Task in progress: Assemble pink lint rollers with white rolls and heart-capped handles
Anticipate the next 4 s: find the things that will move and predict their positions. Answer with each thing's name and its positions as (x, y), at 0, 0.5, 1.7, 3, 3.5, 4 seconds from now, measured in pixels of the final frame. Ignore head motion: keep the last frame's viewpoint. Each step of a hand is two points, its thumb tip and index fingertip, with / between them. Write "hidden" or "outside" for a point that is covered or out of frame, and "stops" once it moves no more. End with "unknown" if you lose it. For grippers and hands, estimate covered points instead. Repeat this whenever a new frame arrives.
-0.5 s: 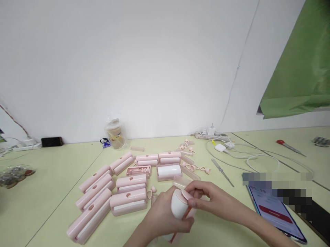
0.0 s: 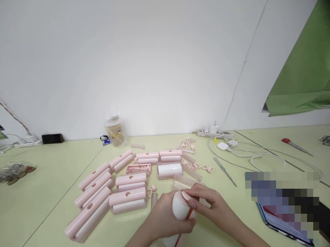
pink lint roller frame: (188, 204) (184, 196) (191, 194) (182, 186) stops
white lint roll: (179, 208) (175, 201) (189, 203) (183, 195) stops
clear roller cover: (185, 183) (185, 183) (188, 208) (183, 200) stops
left hand: (192, 222)/(192, 206) (182, 190)/(177, 182) (181, 211)/(174, 182) (174, 201)/(173, 185) (174, 201)/(173, 183) (174, 202)/(174, 186)
right hand: (187, 200)/(181, 199) (183, 212)/(180, 198) (196, 203)/(189, 195) (145, 168)/(146, 163) (145, 170)/(145, 166) (146, 165)/(147, 161)

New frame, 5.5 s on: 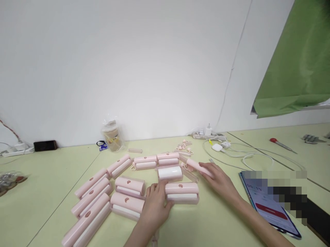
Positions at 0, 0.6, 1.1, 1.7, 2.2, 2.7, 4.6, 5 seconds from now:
pink lint roller frame: (199, 168) (205, 162) (205, 165) (204, 164) (209, 164) (209, 163) (217, 194) (217, 194)
white lint roll: (170, 173) (175, 174) (180, 173) (197, 215) (188, 211) (188, 211) outside (203, 242)
clear roller cover: (171, 180) (175, 180) (187, 180) (199, 227) (184, 214) stops
left hand: (170, 202)/(170, 184) (172, 179)/(171, 163) (180, 186)/(179, 166) (207, 197)/(196, 172) (198, 159)/(195, 158) (194, 159)/(189, 152) outside/(208, 225) outside/(209, 232)
right hand: (202, 171)/(200, 166) (209, 165)/(207, 162) (208, 166)/(207, 164) (210, 162)/(207, 158) (212, 162)/(208, 159) (211, 161)/(205, 158) (205, 232)/(192, 222) (185, 210)/(181, 214)

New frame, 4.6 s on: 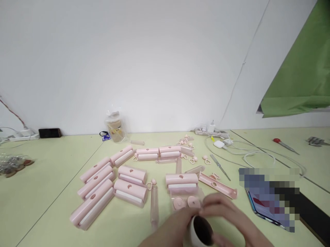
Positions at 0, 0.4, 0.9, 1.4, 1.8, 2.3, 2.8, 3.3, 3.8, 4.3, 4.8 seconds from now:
pink lint roller frame: (218, 185) (218, 185) (218, 185) (218, 185) (218, 185) (218, 185) (218, 185) (218, 185) (218, 185) (206, 178) (210, 172)
white lint roll: (200, 232) (199, 227) (198, 231) (197, 233) (198, 235) (198, 230) (158, 186) (163, 190) (164, 190) (164, 187) (170, 180)
round pink end cap: (179, 204) (179, 202) (198, 219) (200, 230) (199, 231) (197, 221) hidden hidden hidden hidden hidden
round pink end cap: (194, 202) (194, 202) (194, 202) (194, 202) (194, 202) (191, 202) (187, 190) (171, 204) (170, 211) (167, 209) (176, 201)
left hand: outside/(206, 212) outside/(206, 219) outside/(202, 212) outside/(194, 204) outside/(205, 219) outside/(212, 230) (151, 174)/(155, 171) (154, 174)/(161, 175) (159, 174)/(162, 172) (166, 170)/(167, 173) (167, 164)/(165, 162)
right hand: (203, 218)/(192, 209) (184, 199)/(179, 202) (194, 200)/(203, 213) (193, 212)/(213, 226) (196, 206)/(208, 217) (193, 202)/(190, 203) (187, 192)/(191, 192) (175, 201)/(180, 203) (176, 211)/(171, 205) (205, 182)/(205, 180) (206, 155)/(197, 156)

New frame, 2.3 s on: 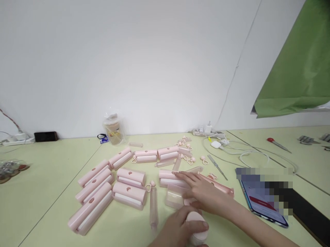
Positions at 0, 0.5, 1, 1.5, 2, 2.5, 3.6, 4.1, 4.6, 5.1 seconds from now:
pink lint roller frame: (220, 186) (220, 186) (220, 186) (220, 186) (204, 178) (208, 172) (189, 186) (203, 216) (203, 218) (193, 198)
white lint roll: (197, 230) (156, 188) (162, 190) (164, 190) (164, 188) (169, 181) (176, 186) (188, 222) (189, 221) (180, 202)
round pink end cap: (189, 202) (185, 190) (170, 205) (170, 212) (166, 209) (175, 201) hidden hidden hidden hidden
left hand: outside/(210, 229) (150, 175)/(154, 172) (153, 175)/(160, 176) (158, 175)/(161, 173) (165, 171)/(166, 174) (165, 165)/(164, 163) (192, 192)/(179, 167) (197, 246)/(198, 206) (190, 243)/(200, 197) (186, 212)/(183, 174)
right hand: (192, 202)/(189, 203) (185, 192)/(189, 192) (174, 201)/(179, 203) (175, 211)/(170, 206) (203, 182)/(203, 180) (204, 155)/(195, 157) (188, 178)/(182, 171) (208, 223)/(200, 225) (204, 226)/(195, 218) (194, 203)/(185, 187)

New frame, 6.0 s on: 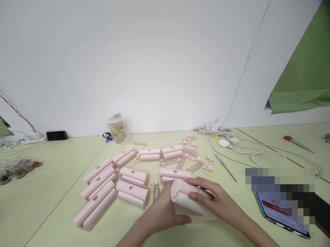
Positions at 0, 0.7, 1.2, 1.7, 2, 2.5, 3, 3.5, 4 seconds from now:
pink lint roller frame: (191, 190) (182, 201) (191, 200) (191, 201) (192, 201) (191, 200) (185, 201) (184, 203) (189, 202)
white lint roll: (190, 202) (180, 211) (191, 210) (192, 210) (192, 212) (191, 209) (188, 210) (185, 212) (189, 213)
clear roller cover: (196, 215) (184, 216) (194, 216) (194, 216) (195, 218) (194, 215) (194, 214) (192, 217) (190, 219)
translucent pink handle tube: (194, 168) (194, 168) (194, 168) (194, 168) (192, 168) (199, 177) (194, 188) (193, 185) (190, 190)
left hand: (189, 222)/(181, 185) (187, 223)/(185, 190) (183, 216)/(184, 196) (182, 217)/(185, 197) (183, 218)/(184, 197) (182, 217)/(184, 196) (183, 218)/(185, 197) (184, 220)/(184, 198) (184, 233)/(183, 188)
right hand: (190, 193)/(184, 183) (188, 205)/(180, 203) unknown

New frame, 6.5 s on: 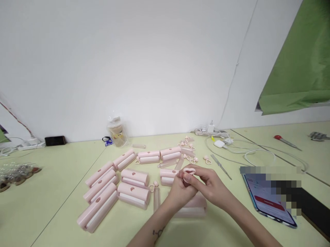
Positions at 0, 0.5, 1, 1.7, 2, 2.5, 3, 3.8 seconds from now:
pink lint roller frame: (168, 174) (168, 174) (168, 174) (168, 174) (168, 174) (174, 173) (180, 177) (189, 208)
white lint roll: (167, 180) (167, 180) (167, 180) (167, 180) (167, 180) (183, 183) (177, 184) (190, 219)
pink lint roller frame: (195, 202) (194, 207) (193, 205) (188, 172) (167, 136) stops
white lint roll: (191, 211) (194, 217) (194, 214) (186, 182) (166, 141) stops
clear roller cover: (191, 215) (194, 222) (194, 220) (186, 187) (166, 144) stops
translucent pink handle tube: hidden (191, 195) (190, 177) (188, 157) (168, 127) (164, 128) stops
pink heart handle cap: (189, 172) (189, 175) (188, 172) (192, 140) (170, 118) (164, 120) stops
left hand: (204, 184)/(197, 179) (185, 171)/(191, 187) (189, 173)/(191, 188) (160, 166)/(167, 163) (181, 178)/(183, 178) (192, 188)/(189, 183) (169, 166)/(172, 163) (159, 207)/(157, 189)
right hand: (184, 174)/(187, 189) (183, 173)/(177, 182) (186, 172)/(176, 180) (187, 145)/(185, 146) (166, 120)/(165, 119) (163, 127)/(163, 123) (184, 187)/(178, 178) (194, 190)/(189, 189)

